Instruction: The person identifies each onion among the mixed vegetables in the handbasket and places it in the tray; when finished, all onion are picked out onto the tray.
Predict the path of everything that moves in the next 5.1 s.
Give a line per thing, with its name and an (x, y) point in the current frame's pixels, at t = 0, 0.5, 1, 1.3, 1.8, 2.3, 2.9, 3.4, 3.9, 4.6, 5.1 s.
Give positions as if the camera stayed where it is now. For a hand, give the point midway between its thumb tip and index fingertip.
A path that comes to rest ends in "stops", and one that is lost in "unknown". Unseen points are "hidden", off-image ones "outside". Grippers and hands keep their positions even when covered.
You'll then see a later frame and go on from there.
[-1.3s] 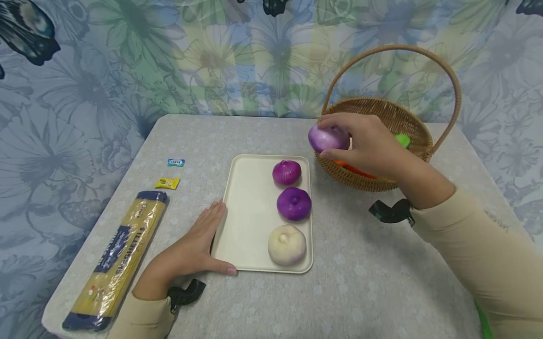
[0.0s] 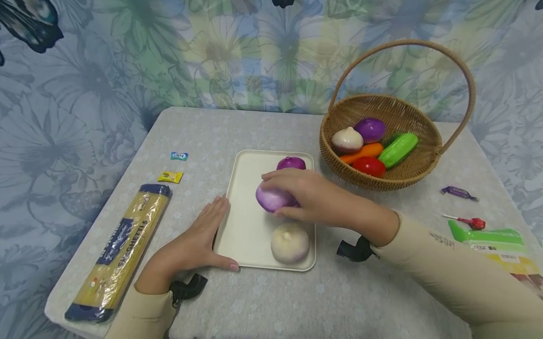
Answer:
light purple onion: (275, 197) (254, 226) (252, 235) (251, 234) (253, 229) stops
right hand: (262, 203) (243, 231) (241, 242) (239, 241) (242, 232) (260, 198) (320, 127) (351, 98) (356, 101) (358, 109) (355, 116)

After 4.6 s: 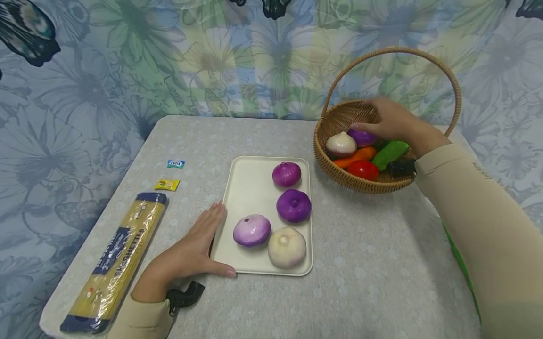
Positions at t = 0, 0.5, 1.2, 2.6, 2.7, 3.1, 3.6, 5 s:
dark purple onion: (363, 136) (363, 136) (362, 134) (363, 134) (363, 133) (367, 129) (366, 124) (343, 131)
right hand: (350, 114) (348, 121) (350, 130) (353, 134) (353, 133) (357, 128) (356, 123) (333, 132)

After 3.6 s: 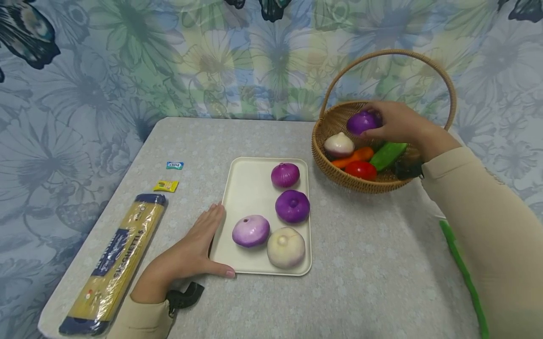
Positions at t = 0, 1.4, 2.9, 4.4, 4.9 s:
dark purple onion: (362, 124) (340, 130) (291, 150) (266, 180) (263, 185)
right hand: (353, 123) (330, 132) (282, 151) (257, 180) (253, 186)

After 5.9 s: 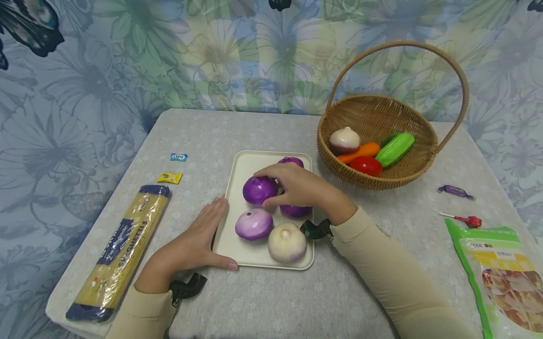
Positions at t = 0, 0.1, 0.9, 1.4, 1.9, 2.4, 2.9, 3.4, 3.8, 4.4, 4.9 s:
right hand: (253, 191) (252, 192) (252, 194) (253, 193) (256, 182) (294, 135) (328, 106) (336, 100) (335, 107) (334, 113) (332, 119)

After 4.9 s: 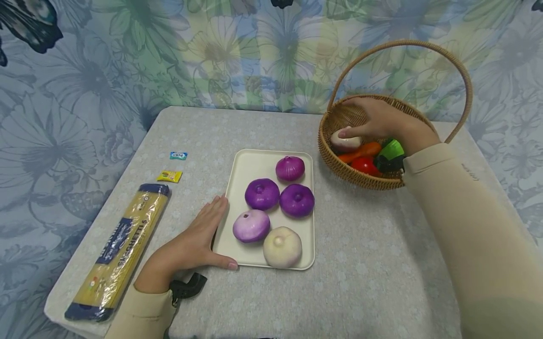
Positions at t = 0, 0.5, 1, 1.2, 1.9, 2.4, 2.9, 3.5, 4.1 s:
white onion with pointed tip: (346, 140) (346, 140) (346, 140) (345, 139) (345, 140) (346, 139) (346, 138) (350, 128) (353, 124)
right hand: (333, 118) (331, 125) (331, 129) (330, 130) (331, 135) (332, 137) (332, 138) (334, 129) (336, 125)

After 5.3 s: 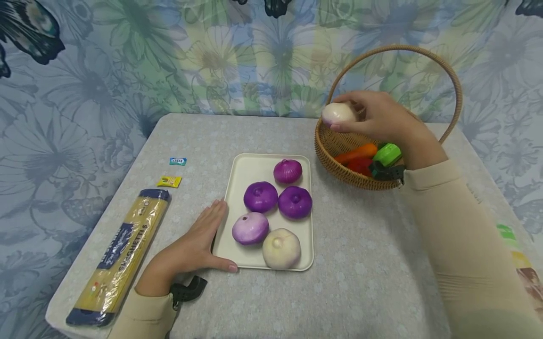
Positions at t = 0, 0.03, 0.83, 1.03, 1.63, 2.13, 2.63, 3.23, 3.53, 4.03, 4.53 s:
white onion with pointed tip: (339, 117) (338, 117) (313, 128) (307, 130) (288, 142) (277, 148) (270, 153) (266, 162) (262, 165) (259, 167) (256, 166)
right hand: (325, 118) (325, 118) (300, 127) (295, 130) (276, 143) (264, 148) (257, 155) (253, 162) (249, 165) (248, 167) (244, 167)

